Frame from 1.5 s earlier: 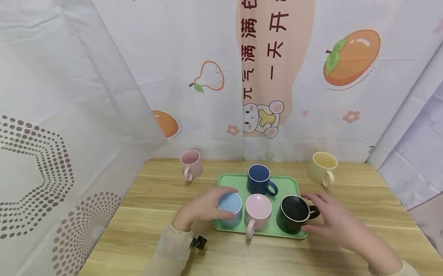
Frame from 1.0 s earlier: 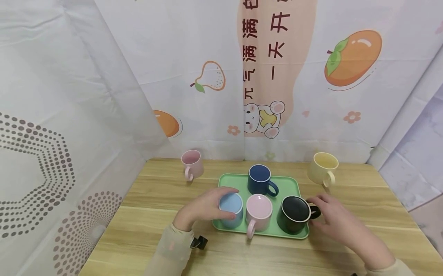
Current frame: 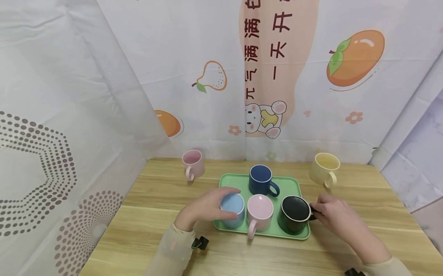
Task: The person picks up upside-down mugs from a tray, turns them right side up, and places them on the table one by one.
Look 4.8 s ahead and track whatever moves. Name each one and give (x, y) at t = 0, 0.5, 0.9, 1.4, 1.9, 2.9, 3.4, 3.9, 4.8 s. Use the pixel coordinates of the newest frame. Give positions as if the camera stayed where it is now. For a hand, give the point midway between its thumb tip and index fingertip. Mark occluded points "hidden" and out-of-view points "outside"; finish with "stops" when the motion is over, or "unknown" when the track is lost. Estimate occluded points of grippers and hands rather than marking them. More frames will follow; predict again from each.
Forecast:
black mug: (294, 215) (297, 208) (297, 198) (289, 189) (282, 186) (280, 179) (286, 169) (285, 162) (276, 159)
right hand: (313, 215) (313, 197) (316, 183) (306, 173) (296, 169) (294, 177) (292, 178) (284, 177) (274, 178)

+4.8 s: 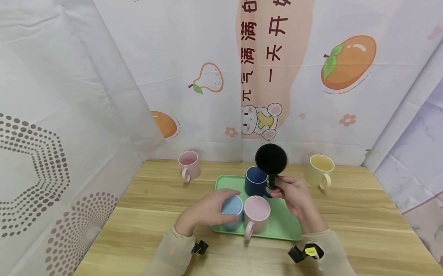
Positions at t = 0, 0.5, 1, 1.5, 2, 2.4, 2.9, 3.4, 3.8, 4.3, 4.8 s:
black mug: (271, 160) (280, 158) (274, 158) (265, 159) (264, 161) (264, 160) (257, 155) (230, 149) (218, 151) (215, 155) (214, 159)
left hand: (238, 207) (253, 192) (270, 185) (267, 186) (265, 189) (259, 184) (249, 179) (224, 170) (211, 167) (208, 169) (207, 171)
right hand: (270, 179) (267, 180) (265, 184) (263, 186) (260, 188) (257, 187) (263, 186) (273, 182) (270, 182) (266, 182) (264, 181)

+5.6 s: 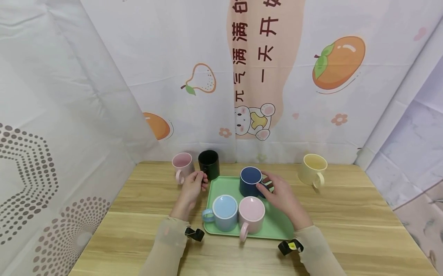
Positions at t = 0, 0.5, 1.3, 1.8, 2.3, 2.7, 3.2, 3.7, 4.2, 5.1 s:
left hand: (202, 176) (201, 176) (200, 177) (201, 178) (202, 180) (197, 179) (203, 182) (206, 185) (217, 187) (217, 206)

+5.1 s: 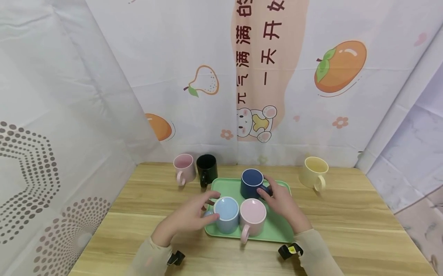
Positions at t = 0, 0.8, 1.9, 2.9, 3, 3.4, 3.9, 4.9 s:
light blue mug: (226, 215) (226, 215) (219, 202) (229, 171) (229, 168) (227, 159) (228, 159) (236, 162)
left hand: (218, 208) (212, 218) (196, 192) (219, 179) (225, 179) (227, 178) (229, 180) (237, 184)
right hand: (260, 184) (261, 184) (261, 184) (260, 184) (261, 184) (260, 184) (263, 182) (242, 191)

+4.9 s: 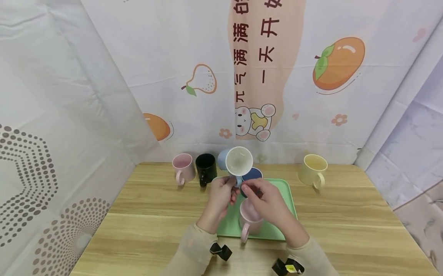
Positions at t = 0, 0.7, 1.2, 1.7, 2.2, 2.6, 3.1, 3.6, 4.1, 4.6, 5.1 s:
light blue mug: (235, 161) (243, 165) (247, 164) (247, 164) (248, 162) (250, 162) (251, 162) (250, 163) (256, 161) (274, 153) (291, 152)
left hand: (236, 183) (243, 187) (248, 187) (246, 186) (247, 186) (247, 187) (247, 188) (248, 190) (246, 186) (240, 183) (250, 199)
right hand: (241, 190) (244, 188) (246, 187) (244, 188) (245, 187) (246, 186) (247, 186) (249, 187) (256, 184) (275, 175) (292, 171)

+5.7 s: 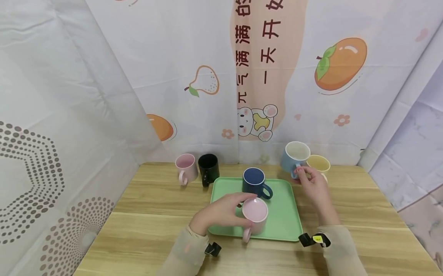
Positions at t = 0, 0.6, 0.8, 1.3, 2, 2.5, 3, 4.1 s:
light blue mug: (295, 157) (294, 165) stops
right hand: (297, 172) (297, 177) (296, 178) (295, 179) (296, 178) (296, 173) (271, 179) (263, 193)

